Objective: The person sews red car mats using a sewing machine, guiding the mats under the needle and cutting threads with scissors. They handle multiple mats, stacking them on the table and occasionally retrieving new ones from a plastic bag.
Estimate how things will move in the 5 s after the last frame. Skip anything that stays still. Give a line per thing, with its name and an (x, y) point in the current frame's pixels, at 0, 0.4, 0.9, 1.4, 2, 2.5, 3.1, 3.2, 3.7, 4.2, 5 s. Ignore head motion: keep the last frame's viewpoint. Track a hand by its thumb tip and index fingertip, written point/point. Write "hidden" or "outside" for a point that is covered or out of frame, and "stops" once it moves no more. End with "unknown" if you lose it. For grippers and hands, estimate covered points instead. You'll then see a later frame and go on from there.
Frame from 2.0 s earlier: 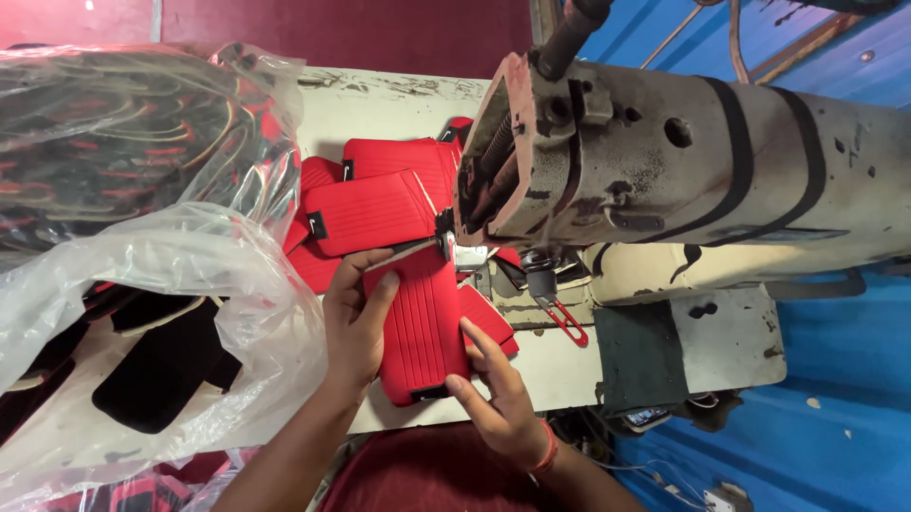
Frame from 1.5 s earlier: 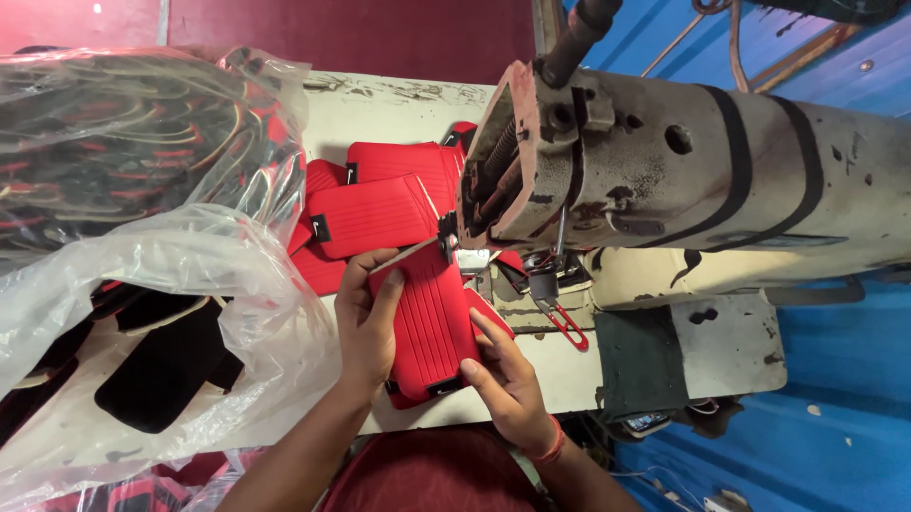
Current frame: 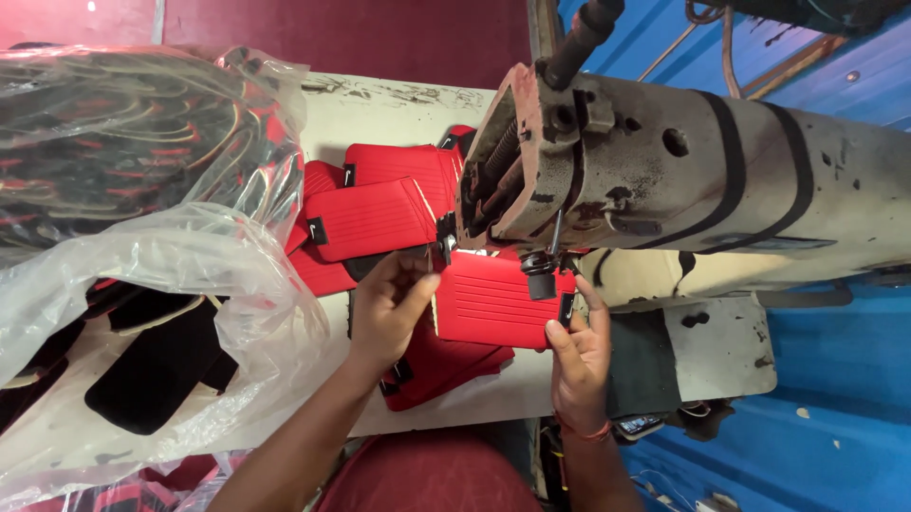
red ribbed fabric piece with black label: (501, 300) (503, 299) (504, 289) (498, 273) (478, 254) (469, 245) (406, 219) (404, 220) (399, 220) (403, 227) (375, 279)
left hand: (431, 279)/(431, 273) (434, 293)/(432, 268) (438, 297)/(438, 270) (434, 268)/(433, 241) (429, 233)/(423, 202) (427, 211)/(434, 200) (414, 270)/(414, 257) (412, 272)/(414, 268) (416, 262)/(413, 253) (374, 234)/(395, 221) (409, 305)/(403, 276)
right hand: (552, 327)/(579, 277) (555, 324)/(580, 275) (558, 310)/(581, 262) (554, 290)/(576, 244) (555, 260)/(562, 227) (547, 249)/(547, 229) (465, 348)/(468, 328) (461, 351)/(463, 332) (455, 344)/(455, 332) stops

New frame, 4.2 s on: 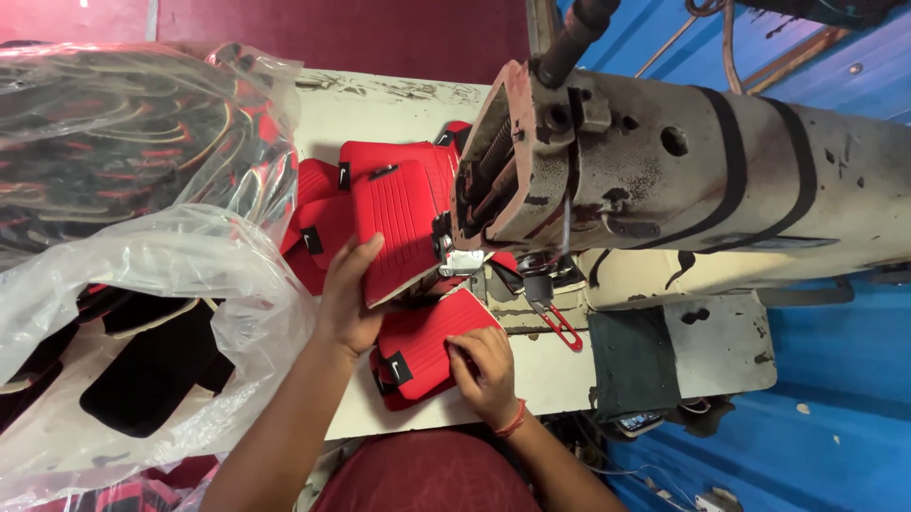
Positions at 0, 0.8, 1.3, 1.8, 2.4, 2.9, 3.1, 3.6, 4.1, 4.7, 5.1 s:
red ribbed fabric piece with black label: (397, 230) (369, 283) (369, 277) (368, 238) (361, 217) (364, 216) (366, 214) (369, 206) (374, 195) (446, 341) (490, 316)
left hand: (368, 238)/(390, 224) (405, 309)/(398, 280) (410, 300)/(397, 271) (406, 260)/(398, 238) (401, 234)/(389, 210) (400, 231)/(393, 207) (394, 232)/(390, 207) (346, 220)/(333, 160) (349, 209)/(341, 137) (428, 396)/(409, 371) (441, 300)/(439, 272)
right hand: (452, 348)/(450, 339) (451, 350)/(452, 339) (451, 349)/(450, 339) (451, 346)/(450, 337) (452, 346)/(450, 337) (451, 346)/(450, 338) (451, 346)/(450, 338) (453, 346)/(451, 338) (453, 346)/(451, 338) (499, 386)/(490, 346) (539, 346)/(552, 297)

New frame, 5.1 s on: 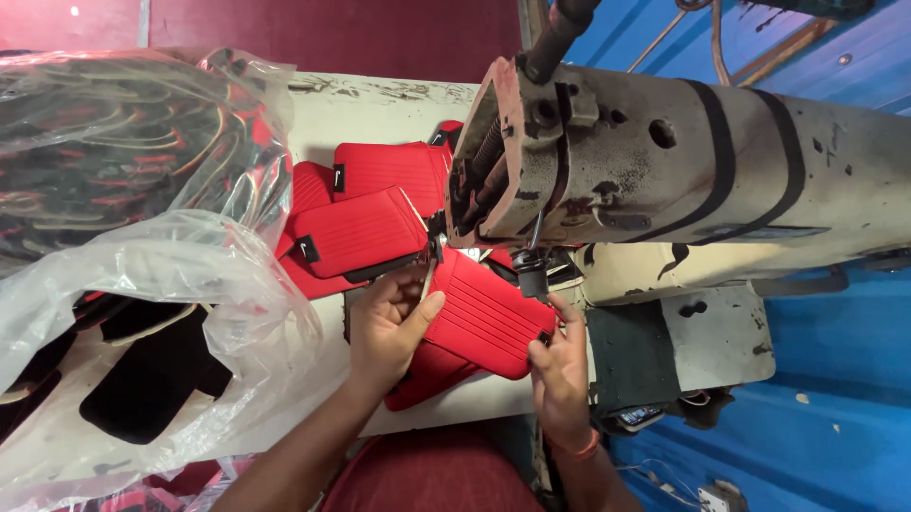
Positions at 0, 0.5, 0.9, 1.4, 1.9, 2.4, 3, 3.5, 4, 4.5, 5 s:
red ribbed fabric piece with black label: (485, 314) (493, 309) (494, 312) (498, 301) (497, 280) (480, 263) (468, 251) (464, 248) (399, 205) (394, 219) (384, 222)
left hand: (437, 299)/(434, 272) (433, 301)/(434, 272) (433, 303)/(432, 275) (428, 301)/(431, 271) (425, 269)/(417, 244) (418, 242)/(401, 235) (414, 225)/(397, 220) (415, 222)/(399, 219) (411, 253)/(416, 242) (409, 265)/(412, 250) (406, 260)/(404, 252)
right hand: (535, 342)/(547, 294) (536, 339)/(561, 289) (537, 340)/(563, 289) (542, 321)/(565, 271) (542, 292)/(565, 242) (544, 268)/(550, 234) (542, 238)/(539, 216) (538, 238)/(535, 212) (521, 286)/(537, 255) (457, 353)/(459, 334) (455, 349)/(456, 335)

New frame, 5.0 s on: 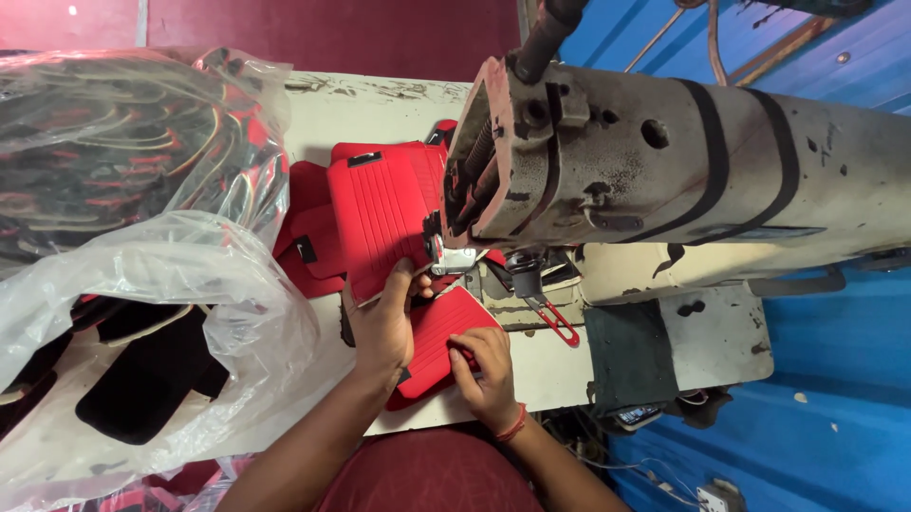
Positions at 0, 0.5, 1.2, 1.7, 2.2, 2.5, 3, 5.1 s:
red ribbed fabric piece with black label: (382, 225) (389, 226) (363, 282) (364, 291) (368, 288) (366, 279) (357, 252) (354, 201)
left hand: (404, 263)/(401, 255) (346, 249)/(387, 245) (378, 306)/(385, 288) (394, 313)/(390, 302) (403, 308)/(399, 299) (400, 295)/(394, 283) (397, 267)/(389, 254) (396, 278)/(387, 283)
right hand: (454, 352)/(454, 338) (453, 353)/(453, 341) (453, 352)/(453, 340) (453, 354)/(454, 343) (453, 353)/(453, 342) (453, 354)/(452, 341) (633, 318)/(658, 313) (832, 339)/(826, 311)

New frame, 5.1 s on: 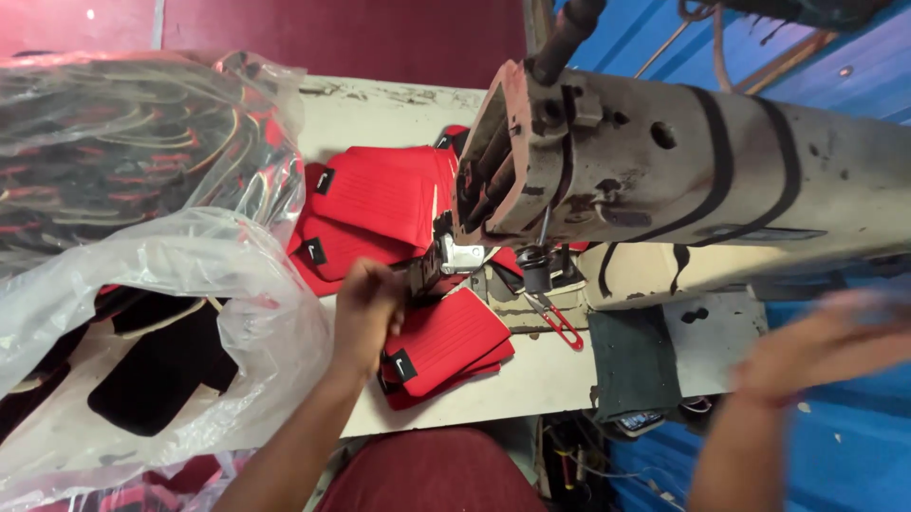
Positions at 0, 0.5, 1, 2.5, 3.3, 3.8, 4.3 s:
red ribbed fabric piece with black label: (373, 198) (373, 198) (373, 198) (373, 198) hidden hidden (407, 167)
red ribbed fabric piece with black label: (446, 341) (436, 347) (428, 336) (355, 239) (359, 219) stops
red ribbed fabric piece with black label: hidden (416, 320) (415, 378) (451, 337) stops
red-handled thread snips: (559, 324) (559, 324) (559, 324) (559, 324) (543, 316) (551, 312) hidden
left hand: (401, 279)/(392, 285) (478, 431)/(471, 406) (469, 417)/(467, 379) (411, 264)/(413, 248) (408, 239)/(413, 241) (403, 282)/(409, 263) (397, 223)/(407, 219)
right hand: (823, 335)/(817, 308) (487, 344)/(496, 328) (468, 346)/(485, 320) (459, 357)/(456, 350) (523, 324)/(540, 303) (551, 319)/(547, 316) (509, 271)/(511, 267)

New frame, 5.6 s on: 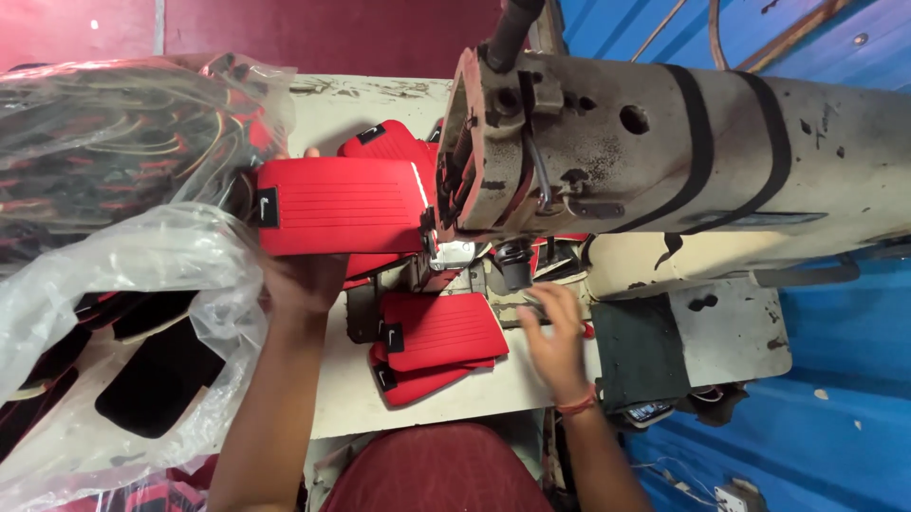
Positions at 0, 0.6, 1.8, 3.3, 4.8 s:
red ribbed fabric piece with black label: (343, 206) (367, 332) (405, 318) (483, 273) (458, 241)
left hand: (286, 208)/(308, 166) (320, 341)/(313, 256) (378, 277)/(366, 262) (417, 274)/(411, 244) (404, 216)/(399, 190)
right hand: (522, 311)/(530, 290) (440, 400)/(429, 333) (446, 362)/(445, 316) (542, 290)/(557, 244) (535, 237)/(537, 219)

